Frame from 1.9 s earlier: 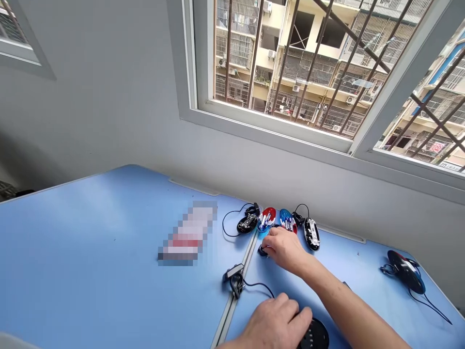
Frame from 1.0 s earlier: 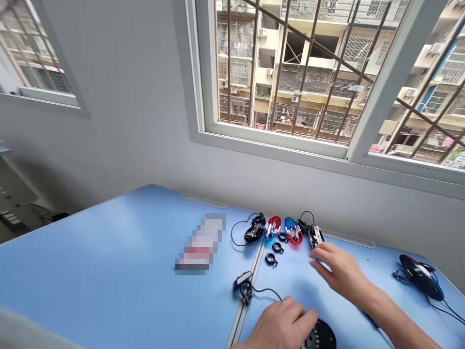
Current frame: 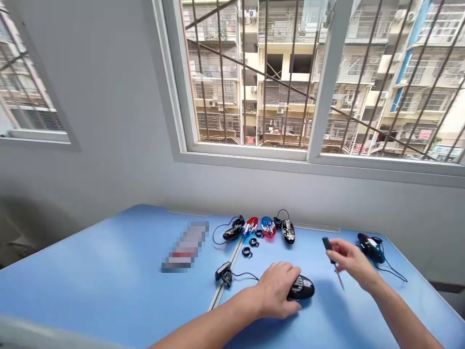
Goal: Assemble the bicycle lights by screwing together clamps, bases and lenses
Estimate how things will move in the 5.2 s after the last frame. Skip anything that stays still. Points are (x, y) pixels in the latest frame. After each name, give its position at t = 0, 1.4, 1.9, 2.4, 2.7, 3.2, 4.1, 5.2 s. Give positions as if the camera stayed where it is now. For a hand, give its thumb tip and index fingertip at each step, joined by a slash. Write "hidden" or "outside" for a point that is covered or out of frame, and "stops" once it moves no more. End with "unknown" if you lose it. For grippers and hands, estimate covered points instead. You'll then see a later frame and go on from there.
black oval bicycle light base with wired switch: (296, 288) (292, 268) (290, 267) (290, 266) (290, 267) (290, 268) stops
small black-handled screwdriver: (332, 258) (315, 234) (312, 236) (311, 237) (310, 238) stops
left hand: (298, 309)/(299, 285) (290, 277)/(299, 260) (289, 274)/(297, 260) (289, 275)/(295, 265) (290, 274)/(295, 266) (289, 275)/(295, 267) (290, 278)/(294, 269) (291, 278)/(295, 269)
right hand: (326, 250)/(323, 247) (316, 235)/(320, 223) (311, 241)/(315, 228) (310, 242)/(314, 229) (310, 243)/(313, 229) (308, 247)/(308, 231) (308, 241)/(307, 231) (309, 242)/(304, 228)

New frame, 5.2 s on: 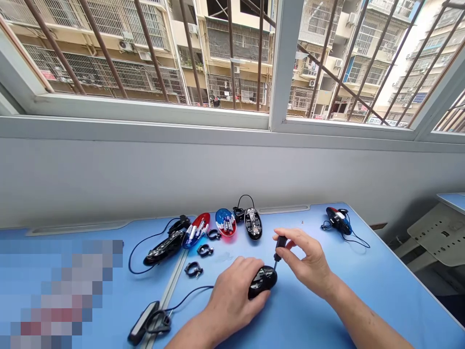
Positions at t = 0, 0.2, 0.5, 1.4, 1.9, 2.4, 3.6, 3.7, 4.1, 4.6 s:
small black-handled screwdriver: (279, 250) (278, 252) (280, 252) (277, 256) stops
right hand: (281, 248)/(273, 233) (280, 253)/(271, 238) (280, 249)/(274, 234) (280, 256)/(272, 245) (280, 255)/(271, 243) (280, 256)/(270, 243) (281, 254)/(273, 240) (281, 255)/(274, 238) (276, 257)/(274, 245) (276, 257)/(273, 247)

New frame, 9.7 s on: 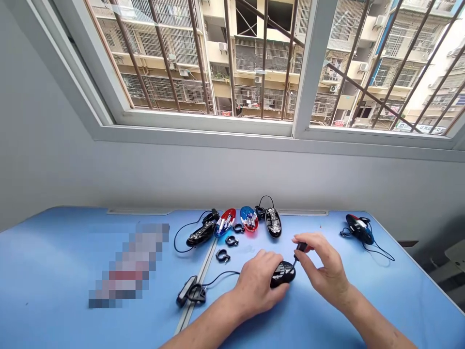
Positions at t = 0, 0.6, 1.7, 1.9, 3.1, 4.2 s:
left hand: (281, 285)/(283, 274) (281, 284)/(282, 274) (281, 285)/(283, 273) (280, 284)/(282, 275) (281, 285)/(282, 275) (268, 266)/(277, 251)

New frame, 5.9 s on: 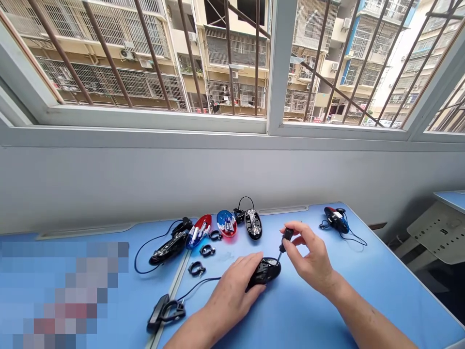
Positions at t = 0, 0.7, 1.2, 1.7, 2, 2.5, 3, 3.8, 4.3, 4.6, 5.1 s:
right hand: (288, 241)/(284, 227) (286, 244)/(278, 232) (287, 245)/(278, 233) (286, 249)/(274, 239) (286, 247)/(276, 238) (286, 239)/(284, 226) (285, 241)/(279, 231) (285, 243)/(276, 228) (285, 244)/(278, 233) (283, 243)/(280, 234) (279, 248)/(278, 232)

